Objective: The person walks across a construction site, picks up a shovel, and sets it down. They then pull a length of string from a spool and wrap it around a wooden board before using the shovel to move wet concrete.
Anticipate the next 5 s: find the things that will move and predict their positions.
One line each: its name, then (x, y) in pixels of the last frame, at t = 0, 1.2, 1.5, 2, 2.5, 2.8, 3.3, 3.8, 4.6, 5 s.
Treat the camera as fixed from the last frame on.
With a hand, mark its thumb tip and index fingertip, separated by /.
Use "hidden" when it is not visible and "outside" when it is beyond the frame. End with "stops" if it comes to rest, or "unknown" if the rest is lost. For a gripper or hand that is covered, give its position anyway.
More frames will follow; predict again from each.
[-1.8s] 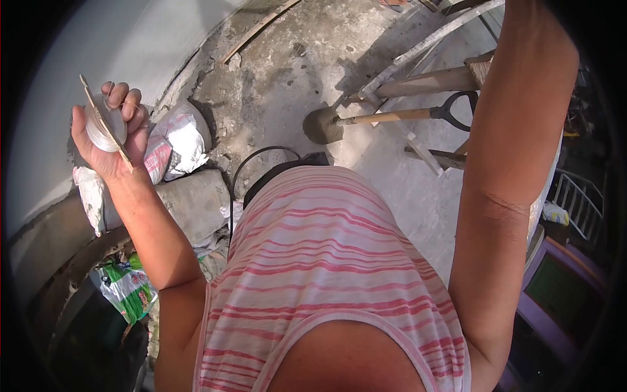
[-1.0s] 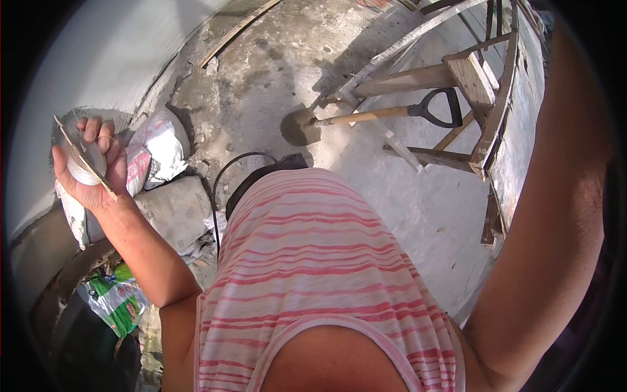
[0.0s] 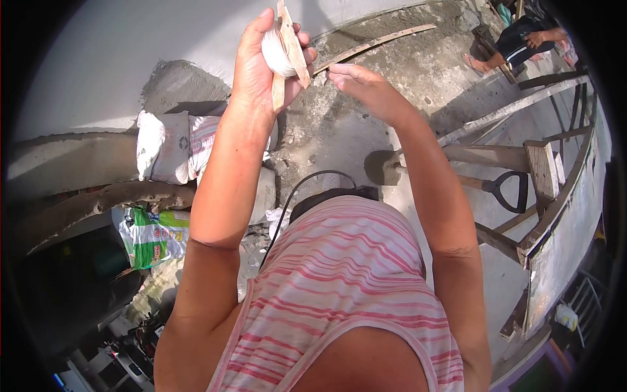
wooden spool of white string: (284, 51) (345, 119) (355, 113) (354, 107) (366, 111) (373, 123) (374, 121) (374, 148) (404, 143) (396, 141)
small metal nail: hidden (387, 113) (383, 112) (396, 108) (400, 113) (408, 120) (419, 132) (427, 148) (433, 150) (441, 152)
left hand: (263, 13)/(295, 28) (364, 117)/(366, 95) (377, 119)/(377, 94) (378, 107)/(369, 88) (389, 116)/(379, 95) (393, 127)/(392, 102) (397, 123)/(398, 101) (398, 141)/(416, 120) (427, 158)/(424, 149) (410, 150)/(410, 147)
right hand: (339, 84)/(336, 75) (400, 122)/(400, 115) (396, 122)/(392, 109) (410, 117)/(411, 113) (411, 120)/(412, 114) (413, 121)/(416, 116) (430, 140)/(435, 137) (435, 155)/(436, 146) (437, 157)/(438, 152) (453, 159)/(456, 160)

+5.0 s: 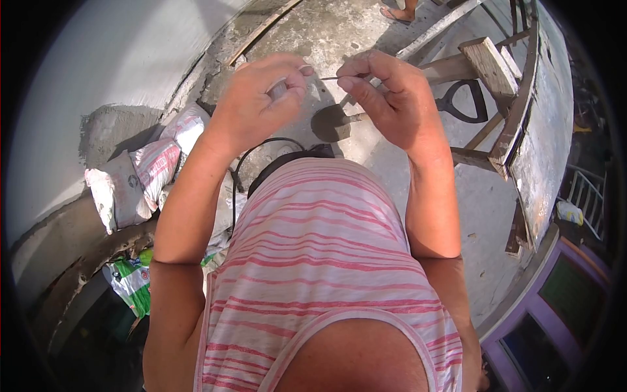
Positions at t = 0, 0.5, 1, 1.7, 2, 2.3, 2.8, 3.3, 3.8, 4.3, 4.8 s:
wooden spool of white string: (278, 91) (271, 81) (312, 87) (193, 63) (222, 62) (311, 123) (328, 174) (252, 191) (278, 247) (279, 216) (285, 183)
small metal nail: (330, 78) (561, 139) hidden hidden hidden hidden hidden hidden hidden hidden hidden
left hand: (298, 93)/(299, 91) (294, 82)/(298, 80) (324, 41)/(335, 51) (168, 28)/(178, 17) (202, 32)/(203, 20) (294, 67)/(307, 63) (307, 126)/(321, 126) (209, 168)/(226, 168) (259, 220)/(267, 215) (231, 196)/(247, 190) (253, 179)/(268, 167)
right hand: (347, 79)/(356, 80) (562, 143)/(567, 144) (346, 91)/(330, 55) (322, 87)/(323, 94) (311, 137)/(313, 135) (325, 78)/(322, 78) (330, 108)/(325, 105) (284, 232)/(285, 226) (278, 227)/(281, 224) (306, 211)/(300, 215) (311, 206)/(309, 195)

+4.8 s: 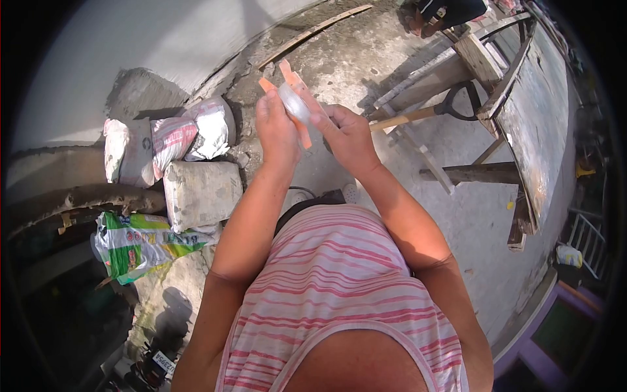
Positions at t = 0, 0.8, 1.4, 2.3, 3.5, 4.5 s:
wooden spool of white string: (295, 104) (316, 138) (291, 111) (297, 129) (302, 139) (186, 99)
left hand: (270, 91)/(284, 90) (301, 117)/(311, 122) (277, 96)/(280, 100) (279, 105)/(290, 107) (293, 109)/(300, 117) (178, 93)/(187, 83)
right hand: (314, 120)/(314, 119) (322, 87)/(323, 90) (320, 145)/(319, 143) (313, 84)/(312, 89) (322, 83)/(325, 81) (356, 149)/(349, 158)

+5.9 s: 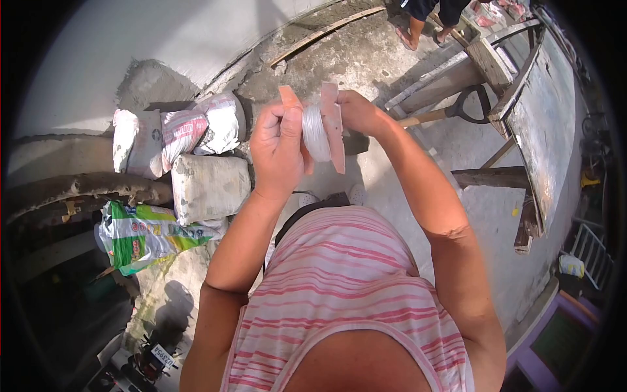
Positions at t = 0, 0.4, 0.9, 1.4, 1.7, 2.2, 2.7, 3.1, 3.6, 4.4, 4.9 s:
wooden spool of white string: (316, 131) (325, 122) (413, 109) (543, 115) (553, 115) (550, 122) stops
left hand: (289, 108)/(300, 111) (317, 101)/(318, 108) (436, 104)/(440, 94) (550, 124)/(579, 129) (556, 148)/(582, 137) (331, 126)/(330, 106) (273, 241)/(270, 244) (238, 206)/(237, 212) (350, 55)/(352, 43) (389, 55)/(391, 45) (318, 78)/(317, 68)
right hand: (321, 109)/(323, 114) (349, 149)/(356, 150) (459, 133)/(460, 120) (578, 136)/(564, 119) (574, 128)/(567, 124) (569, 128)/(578, 134) (404, 222)/(391, 229) (437, 163)/(453, 146) (386, 97)/(372, 80) (392, 90)/(386, 73) (460, 95)/(486, 84)

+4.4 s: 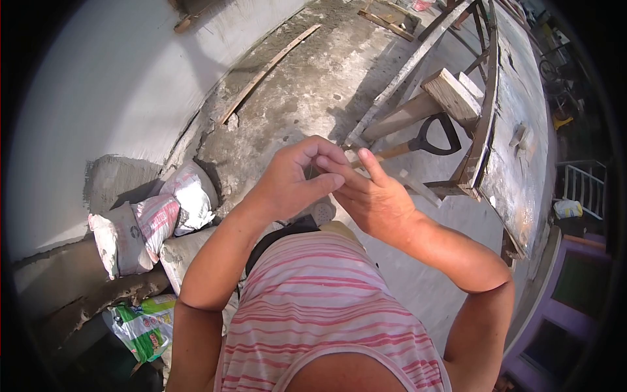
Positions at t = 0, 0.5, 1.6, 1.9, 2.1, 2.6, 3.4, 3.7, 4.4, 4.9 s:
shovel with wooden shaft and black D-grip: (389, 153) (389, 153) (332, 173) (311, 167) (301, 149) (293, 91) (286, 72) (275, 65) (279, 36) (292, 31)
left hand: (338, 183)/(338, 164) (269, 187)/(265, 168) (230, 223)/(225, 221) (219, 234)/(215, 234) (215, 249)/(212, 250) (209, 223)/(209, 227) (215, 118)/(215, 123) (224, 87)/(224, 90) (222, 62)/(223, 69) (284, 8)/(288, 16)
right hand: (348, 202)/(339, 179) (423, 149)/(451, 129) (354, 154)/(355, 147) (311, 126)/(314, 121) (301, 104)/(305, 98) (278, 64)/(281, 57) (269, 34)/(271, 29) (254, 28)/(255, 24) outside outside

